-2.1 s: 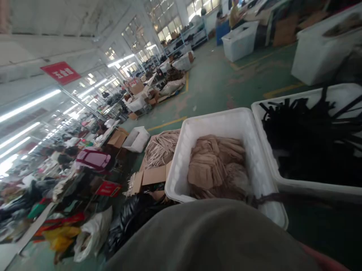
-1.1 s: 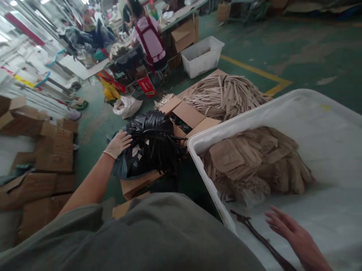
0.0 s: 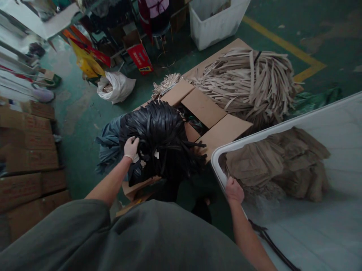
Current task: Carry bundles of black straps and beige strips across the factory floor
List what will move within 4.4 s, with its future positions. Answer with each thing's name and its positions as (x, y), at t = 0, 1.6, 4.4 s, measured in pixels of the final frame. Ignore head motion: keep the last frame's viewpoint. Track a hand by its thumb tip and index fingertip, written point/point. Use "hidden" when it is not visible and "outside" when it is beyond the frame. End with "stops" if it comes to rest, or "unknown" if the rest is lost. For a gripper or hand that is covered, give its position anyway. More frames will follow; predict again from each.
large white bin of tan fabric pieces: (294, 184) (307, 189) outside
left hand: (137, 138)/(135, 136) (159, 143)/(154, 148) outside

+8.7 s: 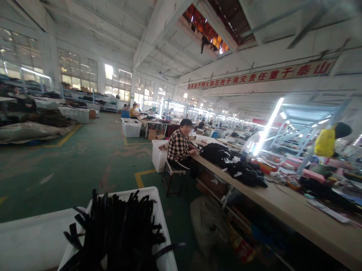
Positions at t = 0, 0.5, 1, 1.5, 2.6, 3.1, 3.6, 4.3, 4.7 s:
white bin of black straps: hidden hidden (125, 266) (126, 212) hidden (134, 166) (126, 162) (109, 155) (94, 152)

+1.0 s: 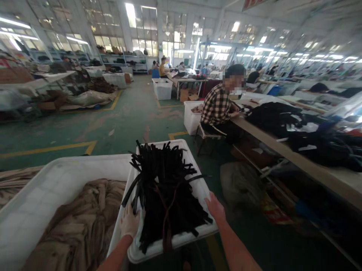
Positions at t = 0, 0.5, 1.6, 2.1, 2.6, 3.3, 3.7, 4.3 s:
white bin of black straps: (166, 196) (164, 162) hidden (168, 126) (161, 122) (147, 115) (135, 113) (120, 110)
left hand: (137, 206)/(130, 199) (137, 177)/(125, 174) unknown
right hand: (207, 197)/(210, 192) (193, 170)/(197, 168) unknown

